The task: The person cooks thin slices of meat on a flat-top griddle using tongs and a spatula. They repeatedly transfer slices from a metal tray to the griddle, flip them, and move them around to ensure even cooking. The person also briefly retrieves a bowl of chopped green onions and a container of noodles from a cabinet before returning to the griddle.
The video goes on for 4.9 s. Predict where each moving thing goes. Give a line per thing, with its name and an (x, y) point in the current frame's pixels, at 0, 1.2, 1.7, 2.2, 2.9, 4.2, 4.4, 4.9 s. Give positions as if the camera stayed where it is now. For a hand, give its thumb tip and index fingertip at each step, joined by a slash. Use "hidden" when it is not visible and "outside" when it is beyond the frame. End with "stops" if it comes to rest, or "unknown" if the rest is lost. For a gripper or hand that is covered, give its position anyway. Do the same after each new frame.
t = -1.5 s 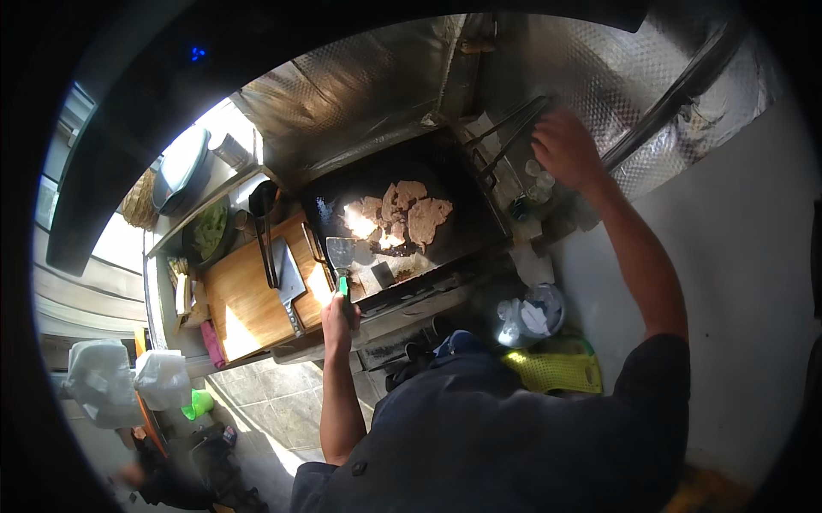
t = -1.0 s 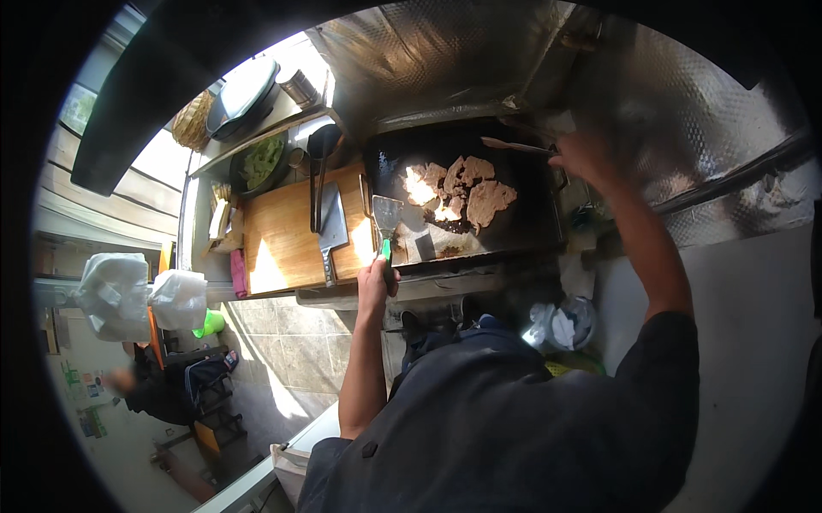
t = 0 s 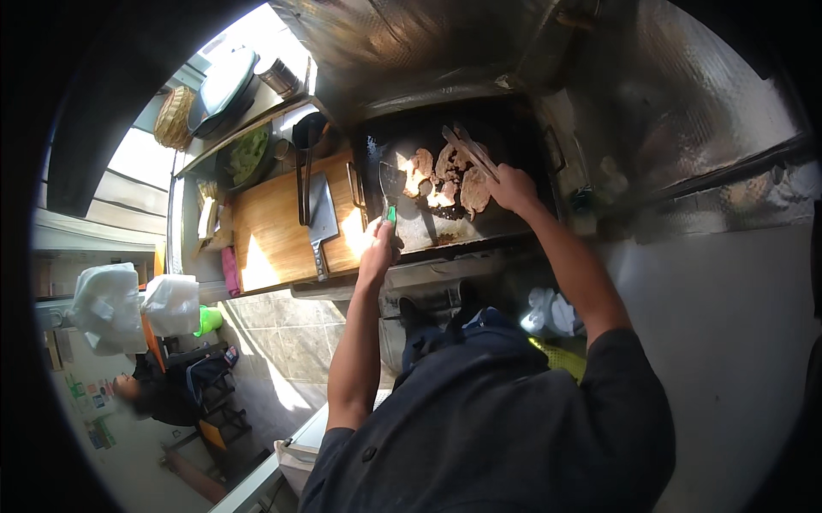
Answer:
green-handled metal spatula: (392, 199) (363, 188) (389, 199) (437, 207) (458, 183) (454, 180) (428, 189) (438, 210)
steel tongs: (474, 154) (429, 181) (491, 186) (522, 199) (545, 220) (519, 225) (514, 211) (507, 151)
large meat slice: (475, 191) (475, 191) (475, 191) (475, 191) (497, 192) (497, 191) (483, 202) (482, 201)
small ragged meat slice: (465, 154) (465, 154) (473, 152) (481, 152) stops
left hand: (388, 223)/(394, 226) (369, 194)/(363, 194) (383, 223)/(388, 232) (428, 230)/(431, 233) (462, 193)/(456, 192) (450, 200)/(453, 205) (421, 214)/(427, 220) (431, 233)/(435, 235)
right hand: (488, 179)/(499, 178) (462, 210)/(459, 199) (498, 208)/(510, 211) (538, 230)/(540, 237) (555, 241)/(556, 247) (532, 253)/(542, 254) (525, 239)/(537, 240) (530, 175)/(540, 179)

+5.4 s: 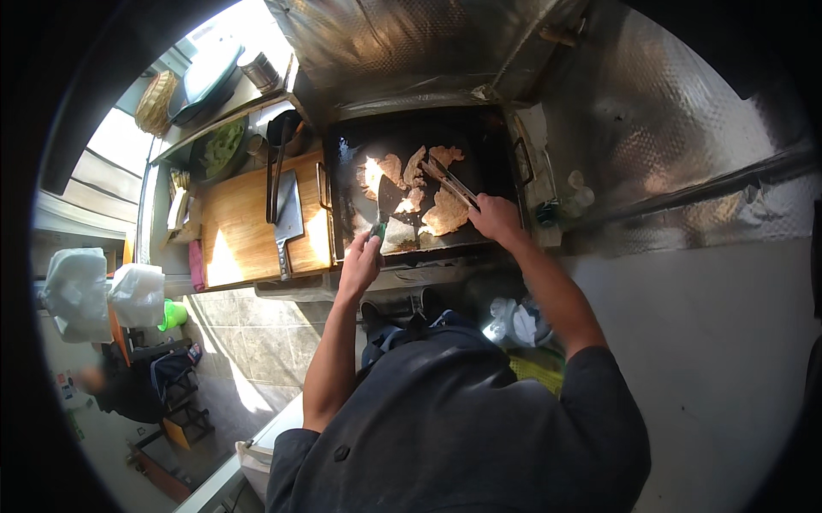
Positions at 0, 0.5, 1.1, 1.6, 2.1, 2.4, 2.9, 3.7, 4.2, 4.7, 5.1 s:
green-handled metal spatula: (384, 210) (372, 217) (359, 214) (388, 209) (374, 195) (403, 189) (369, 201) (393, 203) (390, 174) (395, 196) (386, 187)
steel tongs: (453, 186) (446, 162) (448, 161) (439, 227) (463, 216) (478, 176) (467, 177) (441, 180) (466, 193) (485, 216) (471, 226)
small ragged meat slice: (446, 155) (450, 160) (452, 160) (452, 160) (452, 160) (468, 151) (440, 163) (445, 158) (439, 162) (447, 163) (447, 163)
narrow meat strip: (414, 167) (414, 167) (401, 145) (422, 190) stops
left hand: (376, 236)/(381, 232) (364, 240)/(370, 242) (354, 242)/(360, 242) (379, 234)/(384, 237) (366, 218)/(371, 224) (399, 204)/(402, 205) (368, 213)/(364, 200) (380, 222)/(386, 214) (379, 201)/(381, 184) (378, 211)/(384, 209) (369, 213)/(373, 195)
right hand: (475, 207)/(484, 205) (463, 188)/(475, 189) (480, 192)/(489, 190) (468, 257)/(480, 251) (482, 238)/(493, 236) (486, 202)/(496, 203) (477, 204)/(488, 206) (455, 206)/(463, 205) (475, 214)/(486, 214) (496, 246)/(506, 246) (485, 258)/(497, 257)

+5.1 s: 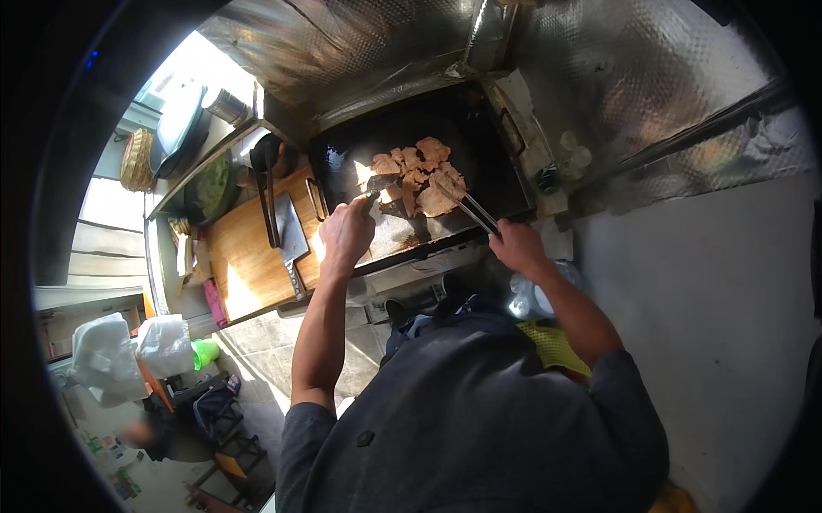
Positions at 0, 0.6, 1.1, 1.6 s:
green-handled metal spatula: (376, 189) (438, 192) (430, 202) (366, 174)
steel tongs: (471, 208) (478, 194) (482, 187) (472, 182)
left hand: (365, 218)/(365, 199) (424, 202)/(437, 196) (414, 226)/(416, 221) (363, 181)/(367, 174)
right hand: (492, 238)/(504, 234) (498, 217)/(509, 215) (495, 208)/(507, 208) (485, 208)/(498, 207)

